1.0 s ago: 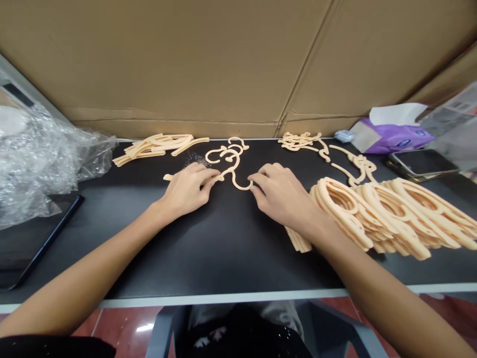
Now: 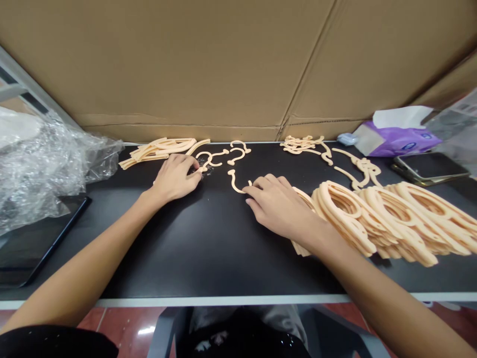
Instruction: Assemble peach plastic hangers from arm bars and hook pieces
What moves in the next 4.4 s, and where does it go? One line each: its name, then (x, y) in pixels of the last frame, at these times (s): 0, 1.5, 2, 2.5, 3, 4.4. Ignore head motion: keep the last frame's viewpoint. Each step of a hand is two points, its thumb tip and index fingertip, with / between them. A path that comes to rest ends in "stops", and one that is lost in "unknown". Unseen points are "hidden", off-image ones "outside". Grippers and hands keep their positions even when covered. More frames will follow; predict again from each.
peach hanger hook: (203, 158) (226, 150) (206, 148) (212, 151) (218, 158) (229, 187)
peach hanger arm bar: (179, 177) (204, 184) (201, 181) (197, 184) (199, 183) (203, 184)
peach hanger arm bar: (197, 145) (253, 175) (272, 160) (250, 166) (251, 186) (263, 188)
left hand: (200, 174)/(199, 171) (224, 184)/(219, 181) (223, 179)/(211, 177) (223, 180)/(222, 178) (224, 184)/(225, 183) (224, 196)/(224, 200)
right hand: (251, 199)/(247, 196) (248, 177)/(245, 180) (275, 155)/(263, 158) (251, 175)/(243, 177) (258, 188)/(254, 188) (260, 195)/(253, 196)

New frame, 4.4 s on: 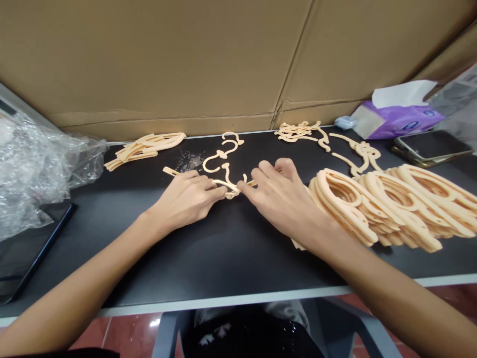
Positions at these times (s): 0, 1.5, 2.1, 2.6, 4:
peach hanger hook: (222, 183) (209, 145) (206, 164) stops
peach hanger arm bar: (194, 182) (187, 185) (181, 196) stops
peach hanger arm bar: (257, 182) (233, 188) (236, 194) stops
left hand: (217, 193)/(218, 197) (209, 176)/(211, 179) (212, 183)/(205, 188) (217, 244)/(222, 218) (216, 243)/(222, 219)
right hand: (254, 190)/(248, 191) (238, 193)/(230, 194) (241, 185)/(239, 187) (231, 219)/(232, 218) (337, 151)/(344, 157)

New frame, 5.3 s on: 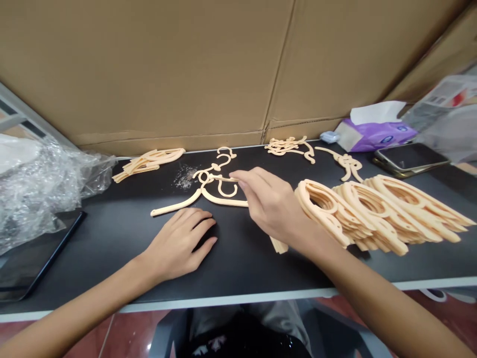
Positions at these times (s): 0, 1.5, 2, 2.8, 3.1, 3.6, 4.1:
peach hanger hook: (203, 176) (156, 209) stops
peach hanger arm bar: (177, 206) (146, 219) (147, 219) stops
peach hanger arm bar: (227, 202) (207, 221) stops
notched peach hanger end piece: (230, 180) (235, 215) (234, 217) (230, 219) (232, 219) stops
left hand: (213, 236)/(217, 222) (214, 221)/(214, 228) (214, 221)/(214, 230) stops
right hand: (247, 183)/(229, 176) (237, 213)/(253, 224) (237, 214)/(251, 226) (233, 216)/(245, 227) (233, 218)/(245, 228) (236, 219)/(246, 230) (239, 219)/(249, 231)

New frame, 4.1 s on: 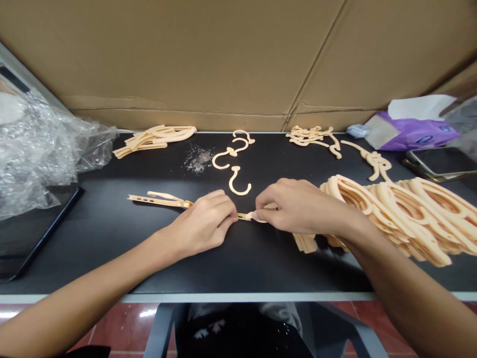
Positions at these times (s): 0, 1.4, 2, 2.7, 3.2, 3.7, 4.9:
peach hanger hook: (164, 196) (169, 176) (146, 175) (158, 180) (159, 170) (161, 170) (161, 181)
peach hanger arm bar: (157, 201) (149, 210) (139, 201) (141, 202) (136, 209) (137, 208) (131, 215)
peach hanger arm bar: (222, 213) (218, 210) (209, 189) (213, 197) (211, 196) (210, 196) (217, 202)
notched peach hanger end piece: (261, 214) (258, 210) (247, 184) (270, 192) (263, 185) (262, 185) hidden
notched peach hanger end piece: (360, 149) (360, 149) (360, 149) (360, 149) (360, 149) (360, 149) (238, 173)
left hand: (233, 215)/(234, 224) (226, 209)/(229, 217) (220, 187)/(221, 192) (227, 199)/(227, 206) (221, 195)/(224, 197) (222, 195)/(224, 198) (219, 190)/(243, 175)
right hand: (261, 211)/(272, 225) (259, 204)/(270, 221) (255, 184)/(245, 181) (391, 131)/(380, 135) unknown

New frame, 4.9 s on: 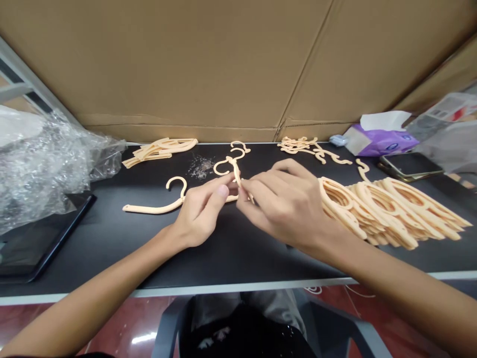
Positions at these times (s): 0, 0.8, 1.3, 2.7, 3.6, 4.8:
peach hanger hook: (177, 182) (170, 184) (175, 182) (213, 167) (212, 160) (210, 162)
peach hanger arm bar: (154, 210) (147, 210) (146, 211) (185, 188) (183, 192) (182, 195)
peach hanger arm bar: (224, 199) (213, 203) (220, 201) (251, 183) (248, 181) (245, 177)
notched peach hanger end piece: hidden (263, 186) (259, 189) (292, 175) (285, 172) (278, 165)
notched peach hanger end piece: (238, 177) (217, 175) (138, 170) (150, 189) (149, 194) (147, 199)
left hand: (226, 187)/(243, 176) (222, 175)/(222, 181) (149, 171)/(148, 177) (167, 188)/(169, 186) (165, 196)/(166, 195) (162, 198)/(164, 194)
right hand: (246, 186)/(250, 199) (223, 210)/(222, 210) (159, 208)/(166, 209) (194, 190)/(189, 191) (193, 193)/(189, 194) (191, 194)/(188, 197)

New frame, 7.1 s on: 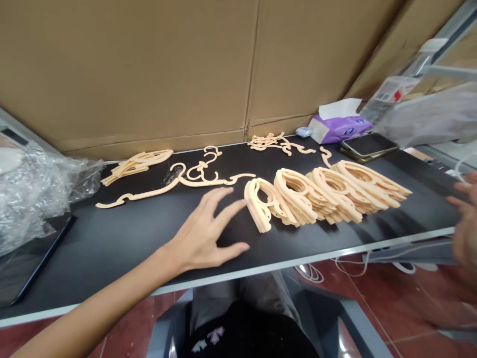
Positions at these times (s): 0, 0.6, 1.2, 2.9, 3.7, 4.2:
notched peach hanger end piece: (326, 156) (326, 156) (325, 155) (270, 167) (235, 169) (217, 174)
pile of small peach hanger pieces: (268, 142) (268, 142) (268, 142) (233, 153) (212, 153) (207, 157)
stack of folded peach hangers: (323, 194) (325, 195) (325, 192) (309, 199) (311, 198) (305, 200)
left hand: (242, 241)/(243, 201) (282, 243)/(279, 189) (281, 243)/(282, 192) (283, 242)/(282, 195) stops

